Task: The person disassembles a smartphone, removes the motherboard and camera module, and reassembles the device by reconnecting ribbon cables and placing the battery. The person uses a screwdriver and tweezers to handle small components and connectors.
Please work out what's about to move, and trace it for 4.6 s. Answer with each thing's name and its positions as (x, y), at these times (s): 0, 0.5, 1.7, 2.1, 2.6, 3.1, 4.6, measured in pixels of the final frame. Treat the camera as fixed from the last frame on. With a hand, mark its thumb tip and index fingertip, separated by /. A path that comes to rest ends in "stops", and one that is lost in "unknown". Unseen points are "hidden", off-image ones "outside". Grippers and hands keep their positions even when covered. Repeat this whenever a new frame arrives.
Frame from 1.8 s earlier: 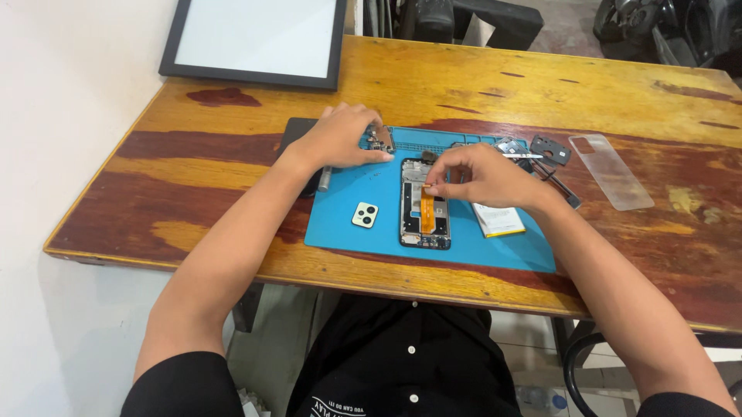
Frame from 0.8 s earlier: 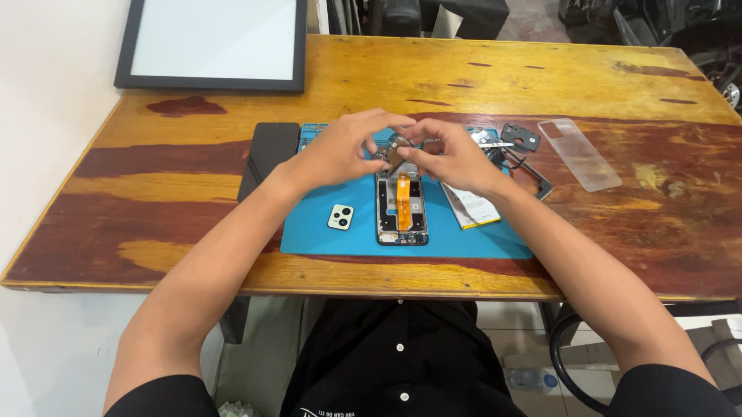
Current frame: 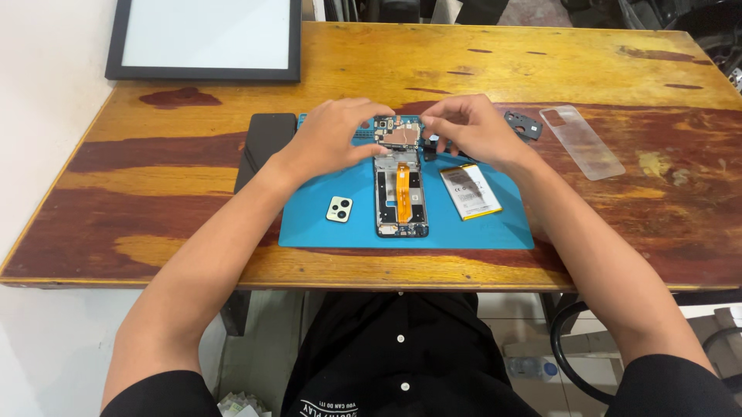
phone motherboard with copper shield: (398, 132) (390, 142) (393, 136) (393, 137) (386, 139) stops
left hand: (386, 156)/(391, 115) (380, 158)/(393, 123) (390, 144)/(401, 114) (390, 144)/(403, 124) (399, 149)/(393, 133) (399, 147)/(390, 136) (401, 147)/(400, 139)
right hand: (425, 123)/(420, 126) (420, 159)/(432, 155) (433, 146)/(428, 140) (419, 157)/(424, 150) (412, 157)/(413, 154) (411, 151)/(408, 151) (413, 150)/(407, 153)

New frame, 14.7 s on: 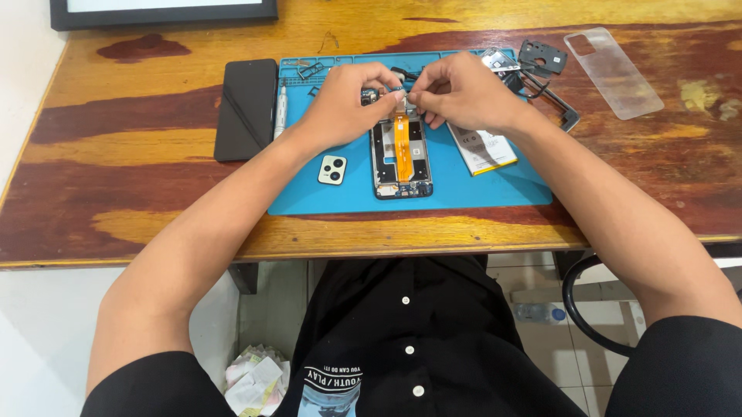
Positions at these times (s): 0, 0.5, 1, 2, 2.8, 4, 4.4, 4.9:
left hand: (402, 98)/(398, 90) (402, 96)/(398, 93) (400, 98)/(399, 93) (397, 85)/(395, 81) (398, 82)/(394, 80) (397, 78)/(397, 74) stops

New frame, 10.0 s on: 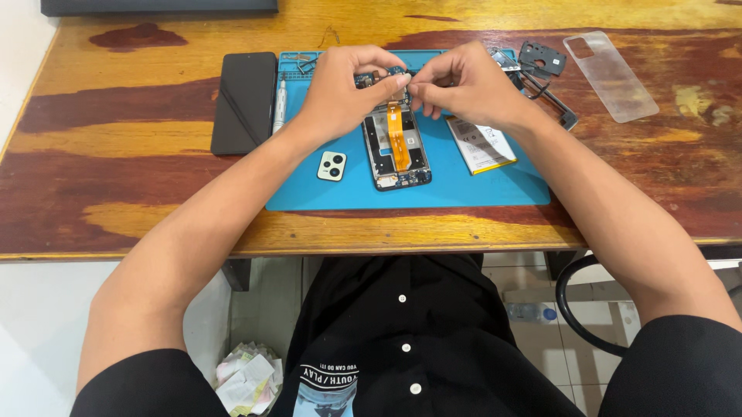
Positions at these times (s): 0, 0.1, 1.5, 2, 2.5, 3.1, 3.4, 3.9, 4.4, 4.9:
left hand: (405, 82)/(402, 70) (405, 83)/(402, 70) (357, 107)/(367, 63) (371, 117)/(375, 76) (371, 121)/(370, 84) (368, 120)/(369, 88) (369, 119)/(369, 88) (368, 118)/(370, 86) (375, 116)/(376, 86) (374, 119)/(375, 88)
right hand: (415, 89)/(411, 97) (413, 90)/(410, 98) (417, 84)/(430, 103) (409, 92)/(422, 105) (404, 110)/(412, 101) (406, 113)/(408, 88) (406, 109)/(402, 92) (405, 110)/(402, 91) (403, 112)/(402, 85) (405, 112)/(401, 72)

